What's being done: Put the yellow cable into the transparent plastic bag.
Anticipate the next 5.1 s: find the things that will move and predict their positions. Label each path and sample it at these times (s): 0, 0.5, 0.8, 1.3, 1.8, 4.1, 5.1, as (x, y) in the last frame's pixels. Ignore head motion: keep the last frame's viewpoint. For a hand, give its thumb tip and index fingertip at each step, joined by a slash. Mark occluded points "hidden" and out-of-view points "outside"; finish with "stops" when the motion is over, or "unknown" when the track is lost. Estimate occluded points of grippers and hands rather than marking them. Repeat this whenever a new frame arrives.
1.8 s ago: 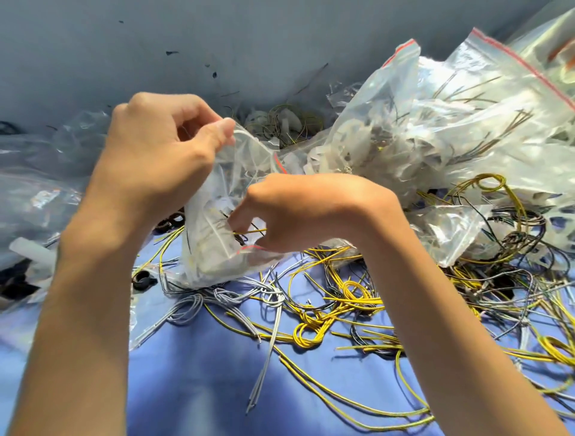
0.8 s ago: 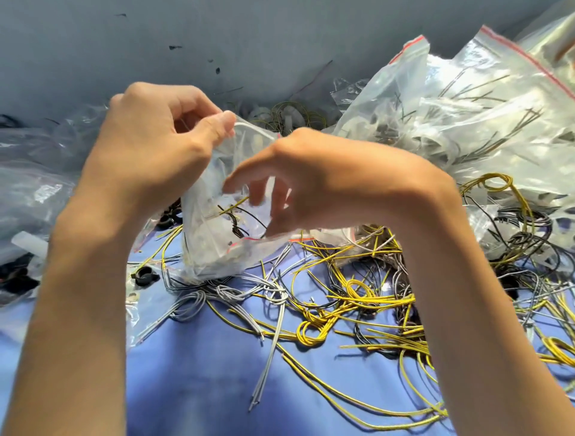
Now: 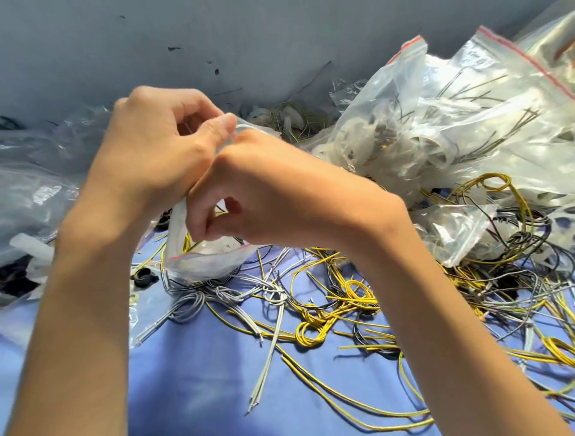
large transparent zip bag: (211, 238) (208, 208) (193, 193) (210, 195) (206, 190) (228, 226) (224, 220)
knotted yellow cable: (188, 243) (206, 222) (205, 202) (210, 209) (208, 208) (244, 208) (240, 211)
knotted grey cable: (229, 295) (229, 295) (229, 295) (231, 301) (232, 284) (216, 139) (188, 115)
left hand: (236, 115)/(233, 133) (221, 104)/(220, 128) (167, 89)/(178, 120) (198, 107)/(200, 136) (202, 112)/(205, 135) (240, 143)/(241, 160) (217, 77)/(246, 159)
right hand: (215, 228)/(196, 236) (244, 193)/(198, 210) (239, 157)/(219, 179) (224, 297)/(217, 296) (236, 271)/(217, 266) (215, 136)/(202, 118) (237, 140)/(231, 139)

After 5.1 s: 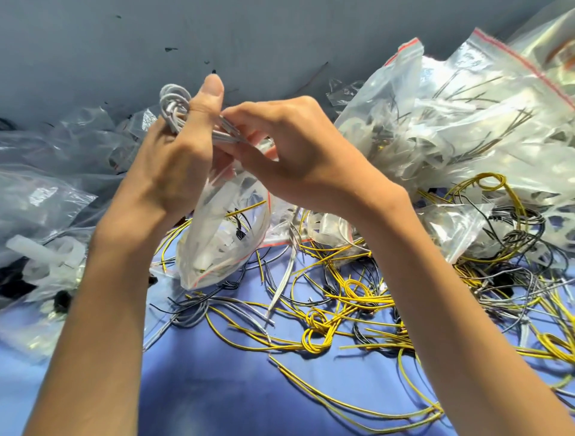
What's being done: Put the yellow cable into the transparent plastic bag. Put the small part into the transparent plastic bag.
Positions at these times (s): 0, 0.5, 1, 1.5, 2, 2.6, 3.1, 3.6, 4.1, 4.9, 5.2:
large transparent zip bag: (225, 220) (224, 215) (226, 214) (224, 211) (220, 220) (238, 193) (269, 221) (260, 241) (263, 225) (228, 192) (217, 189)
knotted yellow cable: (241, 211) (238, 210) (237, 211) (222, 218) (219, 237) (215, 258) (256, 278) (246, 301) (256, 291) (178, 257) (165, 252)
knotted grey cable: (189, 115) (183, 115) (207, 104) (245, 191) (233, 191) (231, 223) (259, 252) (268, 268) (275, 256) (211, 219) (209, 214)
left hand: (218, 77)/(246, 159) (216, 93)/(254, 161) (219, 85)/(258, 162) (235, 113)/(258, 142) (224, 129)/(258, 129) (199, 86)/(221, 78) (255, 213)/(252, 209) (238, 198)/(223, 232) (239, 189)/(221, 221) (196, 148)/(187, 175) (178, 127)/(179, 141)
right hand: (237, 140)/(231, 140) (247, 123)/(238, 127) (263, 105)/(253, 94) (284, 162)/(272, 162) (223, 194)/(222, 183) (241, 134)/(257, 215) (320, 145)/(335, 173) (315, 152)/(327, 177) (316, 158)/(323, 178) (297, 196)/(290, 204) (271, 202)/(281, 216)

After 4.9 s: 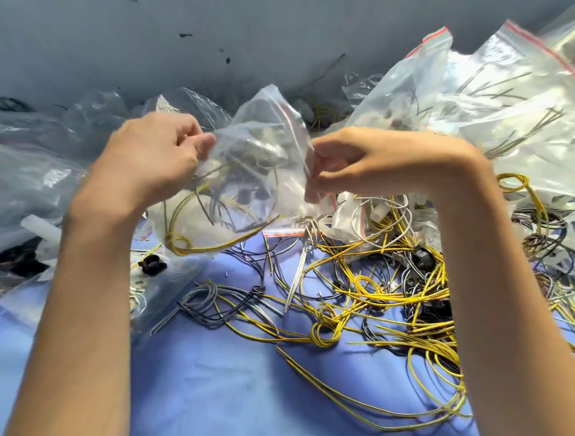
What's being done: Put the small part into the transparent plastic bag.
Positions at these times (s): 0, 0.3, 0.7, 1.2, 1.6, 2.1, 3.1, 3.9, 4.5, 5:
large transparent zip bag: (243, 180) (232, 177) (241, 237) (233, 230) (233, 230) (233, 230) (252, 221) (248, 226) (250, 235) (261, 240)
knotted yellow cable: (193, 243) (180, 237) (193, 275) (176, 245) (176, 245) (176, 245) (215, 267) (210, 269) (149, 240) (155, 242)
knotted grey cable: (225, 207) (223, 202) (218, 241) (222, 237) (222, 237) hidden hidden hidden hidden hidden
small black plastic ring part: (423, 260) (423, 260) (423, 260) (423, 260) (433, 248) (339, 165) (209, 228) hidden hidden hidden
small zip bag of metal parts: (328, 218) (328, 218) (328, 218) (328, 218) (328, 218) (328, 218) (345, 214) (352, 178) (364, 123) (351, 124)
left hand: (212, 134)/(202, 161) (195, 112)/(195, 126) (263, 175)/(257, 180) (411, 237)/(436, 225) (433, 238)/(445, 231) (350, 182)/(344, 172) (251, 173)/(247, 172) (259, 182)/(261, 173) (267, 188)/(281, 174) (362, 188)/(345, 142)
right hand: (314, 188)/(305, 196) (286, 193)/(295, 207) (336, 181)/(341, 201) (365, 165)/(363, 179) (369, 158)/(369, 172) (331, 171)/(330, 175) (340, 236)/(315, 204) (356, 132)/(349, 135) (415, 56)/(405, 56) (369, 48)/(371, 68)

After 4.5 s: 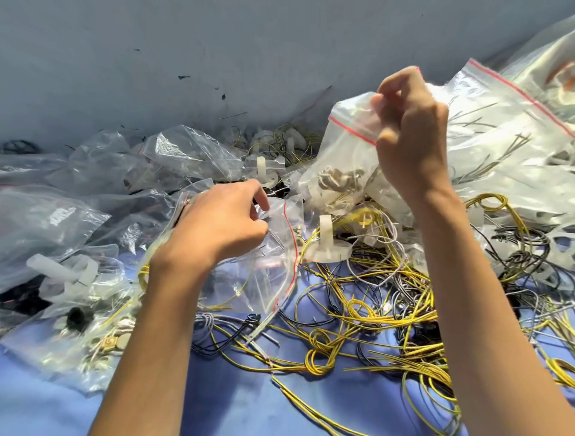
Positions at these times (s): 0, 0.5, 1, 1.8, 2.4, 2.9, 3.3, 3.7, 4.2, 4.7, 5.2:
large transparent zip bag: (243, 265) (251, 279) stops
knotted yellow cable: (146, 277) (220, 315) stops
small zip bag of metal parts: (343, 157) (325, 163) (295, 137) (289, 129) (290, 159) (332, 211) (351, 218) (317, 208) (297, 195) (317, 183) (307, 193)
left hand: (258, 219)/(270, 206) (338, 221)/(325, 177) (294, 193)/(285, 177) (319, 186)/(295, 172) (300, 177)/(240, 134) (313, 196)/(292, 143) (352, 209)/(334, 207) (338, 189)/(339, 198) (308, 180)/(313, 176) (317, 202)/(326, 197) (295, 173)/(311, 162)
right hand: (384, 98)/(375, 98) (341, 95)/(344, 112) (299, 193)/(302, 141) (296, 192)/(302, 176) (311, 184)/(311, 175) (319, 223)/(325, 203) (336, 184)/(321, 148) (302, 134)/(301, 145) (310, 173)/(322, 164) (319, 155)/(327, 137) (314, 189)/(312, 156)

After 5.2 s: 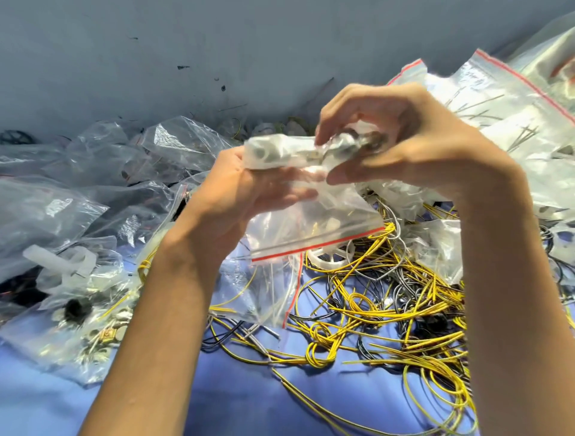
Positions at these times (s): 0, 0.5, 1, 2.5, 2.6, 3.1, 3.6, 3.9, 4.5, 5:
small zip bag of metal parts: (310, 184) (290, 186) (273, 154) (293, 151) (303, 162) (289, 171) (294, 157) (286, 158) (291, 166) (300, 157)
left hand: (299, 164)/(315, 152) (296, 164)/(302, 147) (290, 134)/(274, 117) (295, 159)/(303, 157) (306, 166)/(302, 171) (290, 178)/(300, 170) (300, 180)/(296, 155) (258, 157)/(292, 152) (294, 164)/(299, 151) (318, 167)/(292, 150)
right hand: (318, 179)/(317, 145) (306, 195)/(321, 183) (305, 124)/(309, 159) (300, 149)/(309, 130) (306, 155)/(311, 133) (282, 155)/(299, 123) (302, 164)/(297, 138) (305, 164)/(291, 138) (315, 121)/(288, 127) (296, 177)/(295, 153)

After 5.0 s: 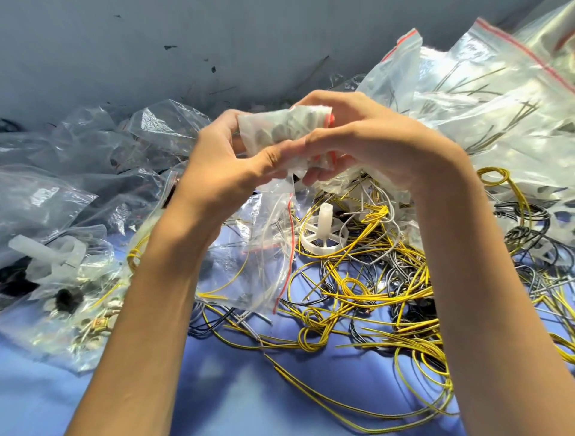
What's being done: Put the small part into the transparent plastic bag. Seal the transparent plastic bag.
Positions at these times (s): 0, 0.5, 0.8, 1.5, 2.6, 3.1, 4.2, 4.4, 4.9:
large transparent zip bag: (238, 253) (231, 259) (238, 233) (239, 202) (274, 222) (280, 238) (267, 232) (264, 231) (270, 232)
knotted yellow cable: (207, 293) (143, 264) (203, 282) (213, 285) (284, 308) (295, 312) (280, 314) (278, 314) (284, 316)
small zip bag of metal parts: (286, 137) (296, 186) (294, 170) (266, 212) (295, 227) (297, 231) stops
left hand: (304, 147)/(278, 129) (256, 213)/(256, 212) (251, 170)/(250, 172) (226, 95)/(213, 100) (220, 106)/(208, 141) (223, 140)/(223, 143) (217, 139)/(199, 108) (212, 137)/(194, 104) (228, 137)/(212, 108)
right hand: (282, 158)/(281, 133) (303, 193)/(300, 182) (303, 180)/(303, 168) (266, 106)/(265, 177) (324, 121)/(330, 124) (331, 159)/(333, 154) (325, 141)/(330, 145) (324, 135)/(327, 140) (327, 140)/(332, 145)

